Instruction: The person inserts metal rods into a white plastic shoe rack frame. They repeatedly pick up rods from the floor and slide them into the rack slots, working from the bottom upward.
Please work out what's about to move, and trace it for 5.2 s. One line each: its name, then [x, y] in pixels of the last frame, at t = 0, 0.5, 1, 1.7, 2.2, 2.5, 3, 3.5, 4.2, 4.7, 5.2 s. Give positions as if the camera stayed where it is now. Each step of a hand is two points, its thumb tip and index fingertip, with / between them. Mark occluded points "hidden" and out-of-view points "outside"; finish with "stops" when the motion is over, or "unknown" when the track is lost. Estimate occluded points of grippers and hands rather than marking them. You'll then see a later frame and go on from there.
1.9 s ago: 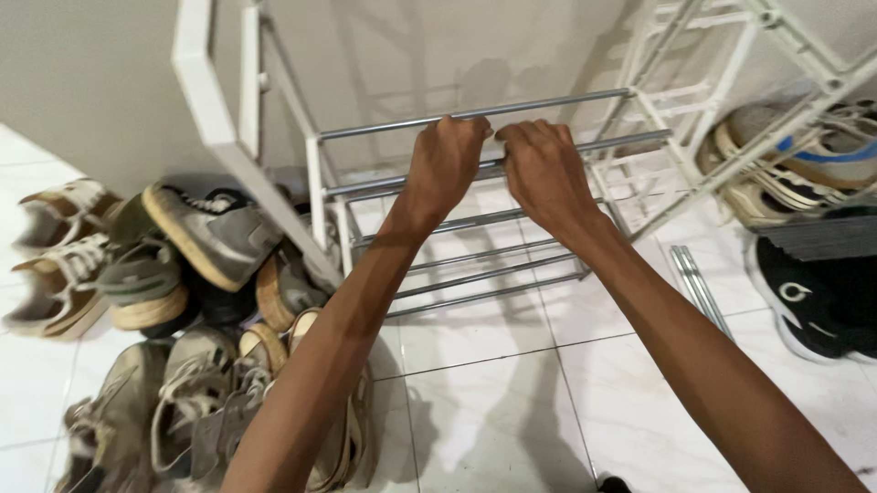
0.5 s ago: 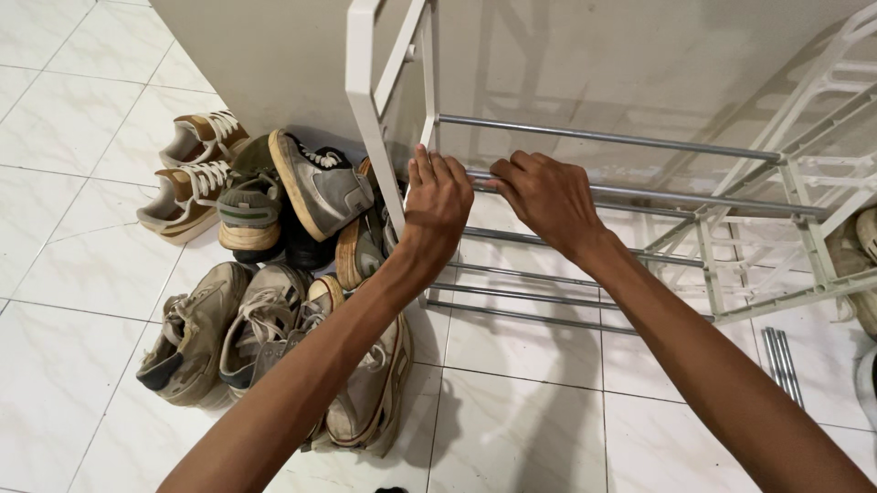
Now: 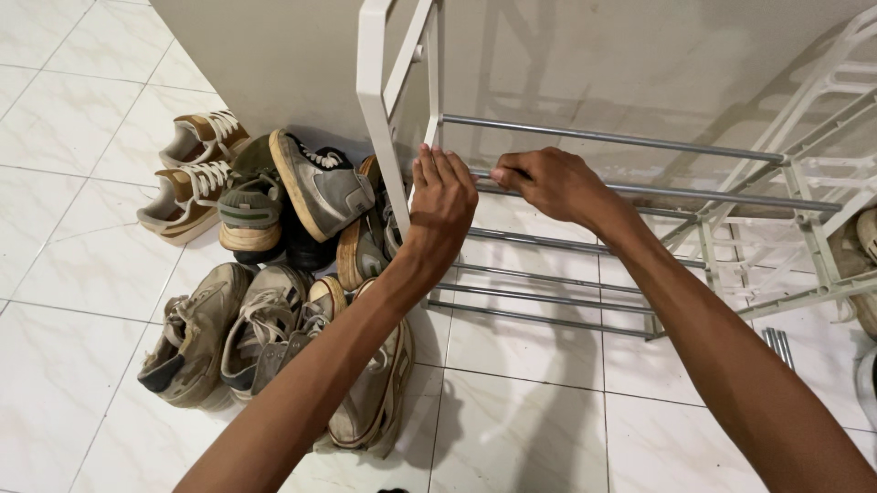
silver metal rod: [641, 190] [659, 181] [669, 177] [652, 193] [638, 201] [649, 188] [656, 187] [664, 192] [711, 179] [677, 200] [631, 231]
white plastic shoe rack frame: [582, 233] [581, 233] [582, 234] [581, 236] [584, 236] [579, 235] [585, 242] [579, 240] [566, 240] stops
left hand: [447, 191]/[446, 153] [450, 184]/[445, 158] [451, 184]/[439, 154] [441, 190]/[437, 151] [434, 197]/[438, 148] [438, 189]/[436, 147] [437, 195]/[438, 151] [436, 188]/[435, 145] [408, 186]/[420, 143] [421, 195]/[428, 148] [460, 205]/[461, 205]
right hand: [493, 177]/[506, 191] [485, 179]/[495, 169] [489, 173]/[507, 187] [479, 180]/[484, 178] [473, 180]/[489, 179] [479, 177]/[480, 167] [476, 173]/[488, 180] [485, 175]/[484, 172] [549, 174]/[558, 172] [504, 200]/[519, 195] [476, 215]/[487, 201]

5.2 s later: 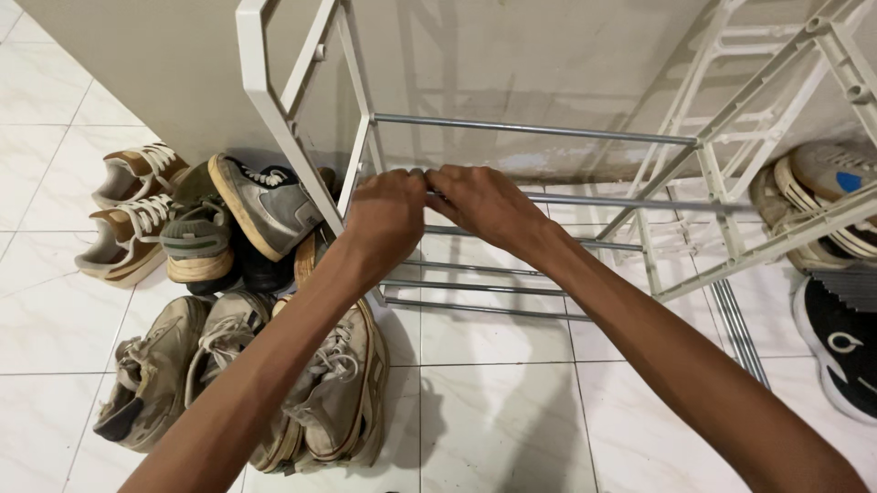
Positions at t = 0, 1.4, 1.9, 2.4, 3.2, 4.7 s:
silver metal rod: [569, 200] [529, 286] [645, 295] [761, 322] [769, 363] [765, 361]
left hand: [409, 197]/[411, 196] [420, 263]/[428, 260] [539, 290]/[537, 283] [647, 342]/[637, 340] [749, 381]/[741, 373] [704, 355]/[727, 338]
right hand: [425, 203]/[434, 188] [442, 272]/[438, 265] [578, 296]/[578, 294] [701, 338]/[692, 323] [776, 392]/[788, 381] [744, 388]/[768, 371]

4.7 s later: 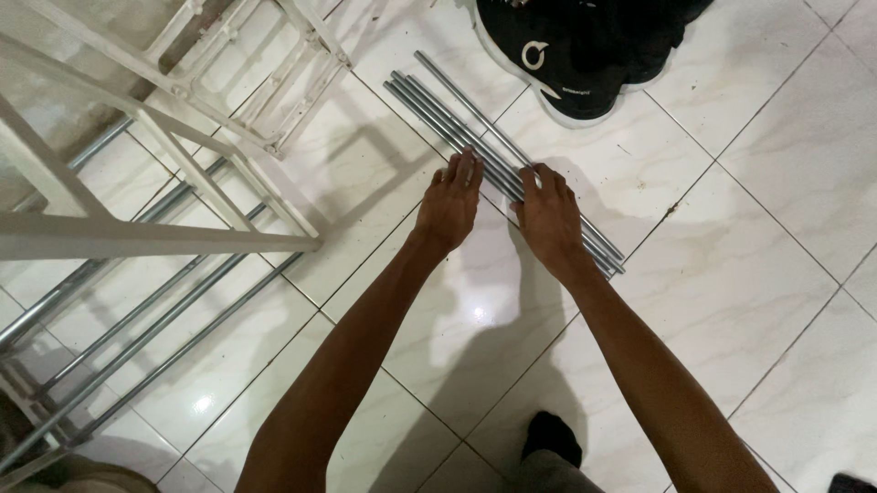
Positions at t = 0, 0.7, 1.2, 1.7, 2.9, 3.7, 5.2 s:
silver metal rod: [134, 338] [134, 338] [142, 367] [172, 325] [173, 325] [173, 326] [165, 329]
white plastic shoe rack frame: [116, 233] [116, 233] [116, 233] [116, 233] [116, 233] [116, 233] [91, 264]
left hand: [469, 194]/[474, 159] [385, 249]/[382, 211] [229, 329]/[213, 313] [171, 341]/[167, 338] [128, 360]/[113, 348] [267, 233]/[250, 218] [256, 236]/[248, 207]
right hand: [514, 206]/[522, 172] [398, 220]/[391, 202] [247, 312]/[240, 311] [221, 306]/[195, 304] [55, 335]/[85, 321] [286, 228]/[283, 190] [278, 211]/[283, 178]

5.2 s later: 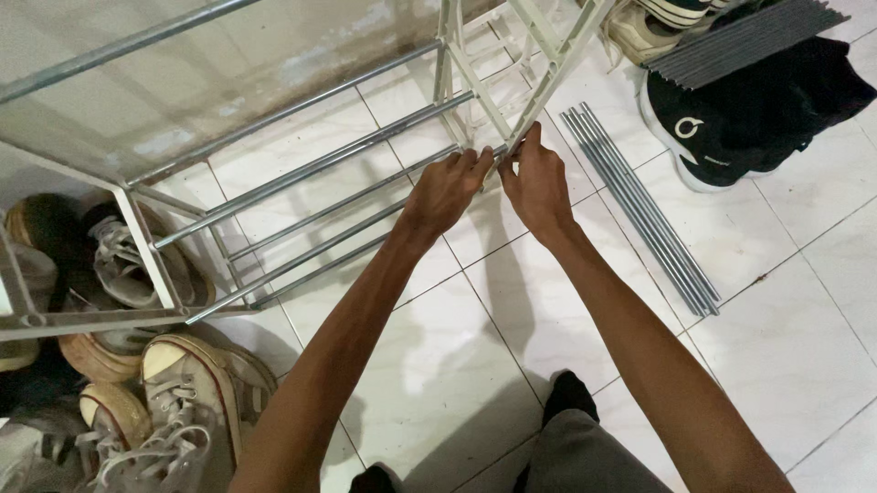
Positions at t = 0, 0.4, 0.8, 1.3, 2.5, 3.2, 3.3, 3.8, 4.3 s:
left hand: [471, 177]/[483, 151] [481, 167]/[481, 161] [481, 175]/[484, 157] [478, 168]/[481, 161] [486, 170]/[480, 164] [482, 167]/[480, 173] [482, 166]/[482, 170] [476, 175]/[475, 167] [477, 166]/[474, 173]

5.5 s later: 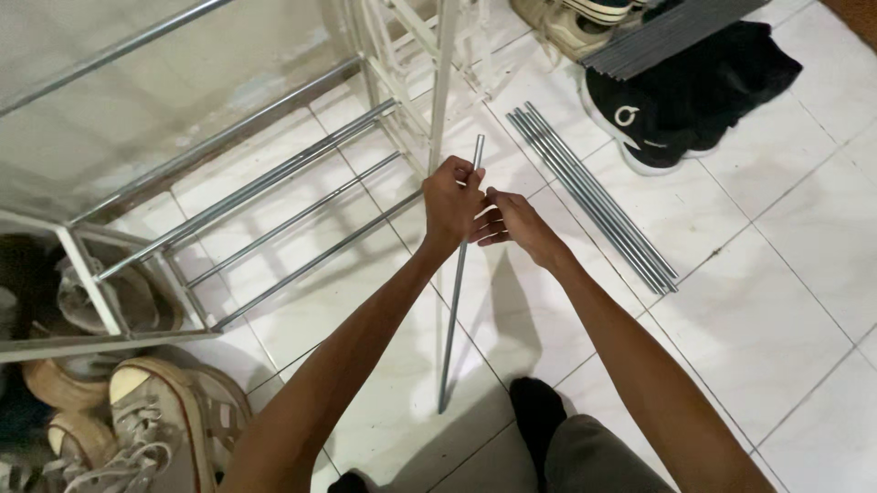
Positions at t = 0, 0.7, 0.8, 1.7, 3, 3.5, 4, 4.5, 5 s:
silver metal rod: [459, 274] [575, 211] [579, 204] [580, 198] [561, 236] [561, 236] [561, 236] hidden hidden
white plastic shoe rack frame: hidden hidden hidden hidden [235, 191] [220, 195] stops
left hand: [478, 170]/[473, 175] [524, 168]/[511, 148] [530, 178]/[525, 152] [529, 199]/[540, 170] [216, 234]/[186, 194] [134, 296]/[71, 273] [125, 298]/[82, 272] [122, 303]/[74, 278] [119, 307]/[70, 283]
right hand: [494, 189]/[472, 213] [567, 212]/[570, 211] [568, 210]/[572, 209] [551, 189]/[556, 192] [272, 225]/[295, 224] [131, 280]/[110, 266] [98, 280]/[106, 270] [91, 276]/[116, 269] [89, 282]/[122, 270]

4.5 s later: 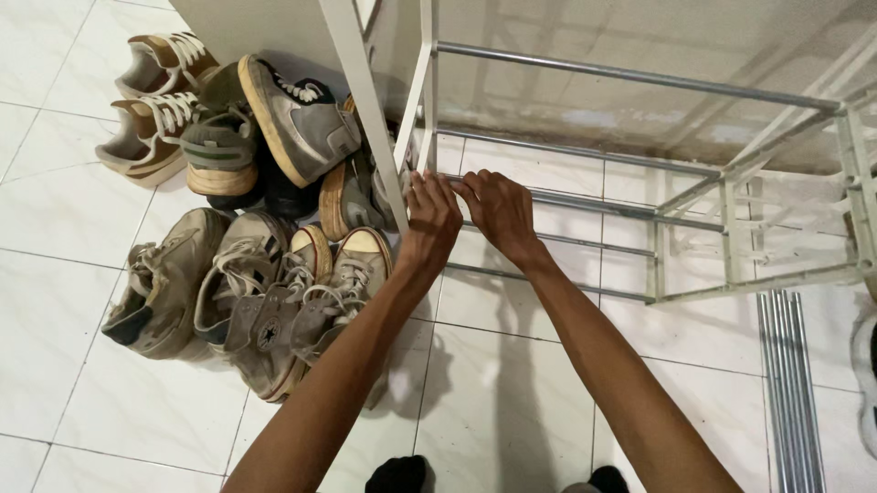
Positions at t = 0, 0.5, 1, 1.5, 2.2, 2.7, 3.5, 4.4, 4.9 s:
white plastic shoe rack frame: [575, 196] [582, 201] [592, 200] [592, 200] [601, 192] [615, 197] [632, 210] [622, 215] [614, 217]
left hand: [438, 207]/[436, 173] [437, 210]/[433, 175] [491, 145]/[490, 100] [550, 100]/[573, 69] [591, 90]/[594, 77] [606, 93]/[600, 85] [764, 144]/[781, 122] [813, 136]/[807, 130] [794, 149]/[803, 129]
right hand: [457, 185]/[469, 190] [456, 188]/[470, 193] [518, 123]/[517, 117] [596, 82]/[608, 73] [606, 78]/[615, 84] [633, 91]/[636, 83] [778, 172]/[834, 131] [808, 200]/[862, 150] [805, 206]/[868, 151]

